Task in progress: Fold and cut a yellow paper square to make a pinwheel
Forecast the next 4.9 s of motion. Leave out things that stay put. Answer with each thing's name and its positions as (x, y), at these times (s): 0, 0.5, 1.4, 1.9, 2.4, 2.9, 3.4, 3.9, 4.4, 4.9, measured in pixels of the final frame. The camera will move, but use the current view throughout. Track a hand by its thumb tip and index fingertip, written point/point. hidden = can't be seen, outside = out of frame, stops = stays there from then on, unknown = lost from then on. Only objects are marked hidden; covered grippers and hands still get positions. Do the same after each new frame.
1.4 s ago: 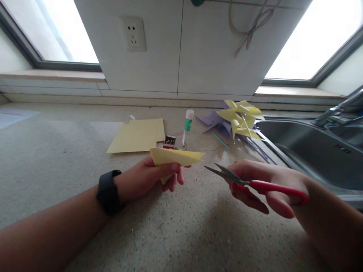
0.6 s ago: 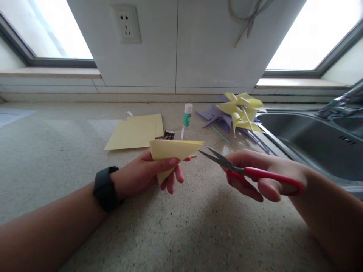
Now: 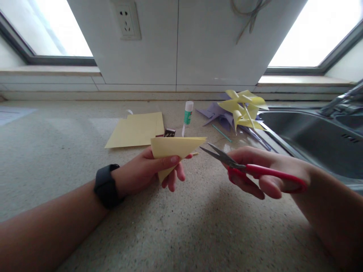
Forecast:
folded yellow paper triangle: (172, 149) (172, 149) (179, 158) (187, 175) (185, 168) (183, 171) (183, 171) (181, 171) (183, 173) (186, 175)
red-handled scissors: (247, 169) (247, 168) (262, 169) (267, 179) (267, 178) (258, 179) (257, 178) (255, 179) (254, 180) (249, 183)
left hand: (179, 157)/(188, 159) (178, 157)/(189, 158) (181, 165)/(188, 174) (184, 183)/(208, 171) (184, 178)/(199, 157) (183, 176)/(204, 166) (183, 177)/(203, 167) (184, 176)/(202, 167) (185, 180)/(205, 170) (184, 180)/(204, 172)
right hand: (287, 199)/(246, 186) (279, 192)/(246, 187) (301, 193)/(269, 188) (310, 217)/(273, 190) (320, 216)/(273, 189) (297, 215)/(266, 189) (296, 214)/(265, 191) (282, 206)/(267, 193) (279, 216)/(263, 190) (283, 225)/(260, 190)

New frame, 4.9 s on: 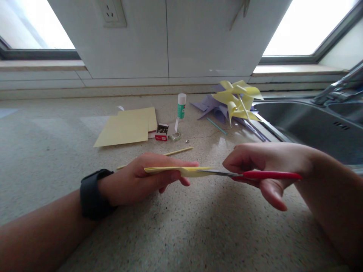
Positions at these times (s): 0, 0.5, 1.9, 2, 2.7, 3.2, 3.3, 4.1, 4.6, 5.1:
folded yellow paper triangle: (178, 171) (178, 167) (181, 172) (180, 172) (184, 176) (185, 180) (186, 181) (188, 178) (190, 181) (191, 183)
red-handled scissors: (244, 175) (242, 172) (239, 172) (238, 172) (235, 178) (234, 181) (234, 182) (236, 175) (237, 178) (237, 180)
left hand: (177, 176)/(197, 166) (176, 175)/(196, 156) (176, 178)/(199, 162) (177, 177)/(200, 161) (181, 183)/(205, 168) (182, 186)/(206, 172) (182, 187)/(205, 172) (176, 178)/(199, 155) (180, 183)/(206, 160) (181, 186)/(208, 163)
right hand: (278, 216)/(254, 181) (281, 207)/(253, 181) (279, 201)/(253, 186) (280, 201)/(254, 186) (271, 211)/(250, 187) (264, 218)/(247, 189) (265, 218)/(246, 189) (269, 206)/(247, 185) (269, 211)/(249, 187) (271, 211)/(250, 191)

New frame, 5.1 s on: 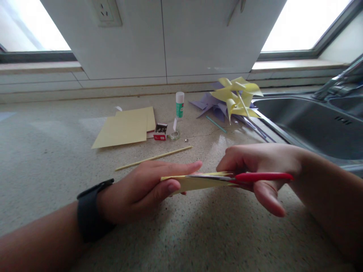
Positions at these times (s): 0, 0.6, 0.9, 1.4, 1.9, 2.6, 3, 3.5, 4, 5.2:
folded yellow paper triangle: (190, 183) (190, 184) (190, 184) (188, 174) (188, 168) (178, 162) (177, 166) (177, 167) (179, 172) (182, 172)
red-handled scissors: (237, 178) (235, 178) (234, 178) (238, 180) (244, 176) (272, 159) (268, 161) (265, 164) (262, 169) (260, 169)
left hand: (179, 186)/(207, 162) (180, 186)/(208, 163) (179, 186)/(208, 162) (181, 184)/(208, 159) (179, 179)/(205, 156) (167, 172)/(189, 155) (166, 175)/(187, 157) (167, 179)/(188, 160) (166, 178)/(185, 163) (169, 176)/(190, 163)
right hand: (273, 210)/(250, 189) (275, 219)/(248, 190) (270, 220)/(249, 190) (272, 226)/(247, 183) (282, 216)/(255, 175) (315, 193)/(278, 168) (336, 183)/(275, 170) (333, 193)/(273, 173) (324, 199)/(275, 179) (325, 187)/(273, 179)

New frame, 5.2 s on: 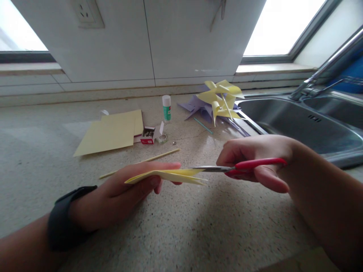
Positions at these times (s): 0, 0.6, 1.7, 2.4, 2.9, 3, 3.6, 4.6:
folded yellow paper triangle: (166, 175) (169, 178) (173, 183) (173, 184) (173, 188) (173, 189) (172, 190) (169, 189)
red-handled scissors: (235, 168) (231, 168) (227, 174) (222, 176) (218, 180) (219, 181) (216, 182) (216, 181)
left hand: (153, 180)/(173, 166) (157, 184)/(180, 168) (160, 190)/(186, 172) (162, 196)/(188, 175) (162, 200)/(190, 182) (161, 200)/(190, 182) (162, 200)/(193, 183) (154, 198)/(188, 168)
right hand: (282, 183)/(249, 177) (273, 190)/(247, 177) (268, 197)/(240, 181) (263, 205)/(238, 182) (257, 207)/(234, 187) (254, 207)/(234, 187) (256, 210)/(232, 187) (255, 208)/(228, 187)

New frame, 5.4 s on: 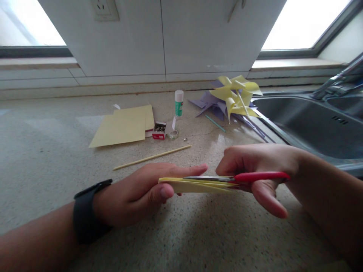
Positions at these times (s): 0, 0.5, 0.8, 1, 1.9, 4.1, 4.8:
folded yellow paper triangle: (191, 186) (184, 173) (185, 170) (193, 187) (171, 235) (159, 234) (159, 234)
red-handled scissors: (236, 179) (252, 152) (226, 142) (225, 146) (227, 163) stops
left hand: (177, 192)/(210, 164) (169, 184)/(195, 155) (171, 184)/(195, 153) (176, 191)/(194, 156) (137, 265)/(171, 213) unknown
right hand: (275, 209)/(251, 188) (273, 181)/(251, 164) (215, 153)/(233, 152) (221, 154)/(235, 156) (236, 169)/(233, 165) (234, 169)/(238, 157) (239, 178)/(239, 175)

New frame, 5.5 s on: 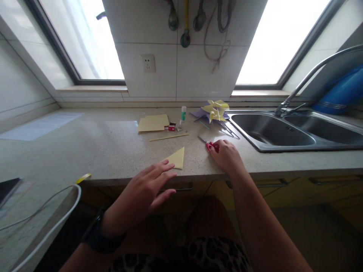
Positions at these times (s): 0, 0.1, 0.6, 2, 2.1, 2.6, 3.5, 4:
folded yellow paper triangle: (176, 159) (178, 158) (169, 167) (168, 180) (167, 177) stops
red-handled scissors: (209, 145) (209, 147) (213, 160) (199, 171) (198, 175) (190, 184) (189, 185) hidden
left hand: (172, 191)/(178, 178) (173, 185)/(178, 167) (166, 182)/(175, 177) (173, 167)/(176, 173) (172, 165)/(176, 170) stops
right hand: (212, 147)/(213, 148) (212, 149)/(213, 149) (216, 165)/(217, 166) (191, 172)/(193, 179) (191, 177)/(194, 185) (184, 188)/(196, 191) (184, 186)/(196, 192) unknown

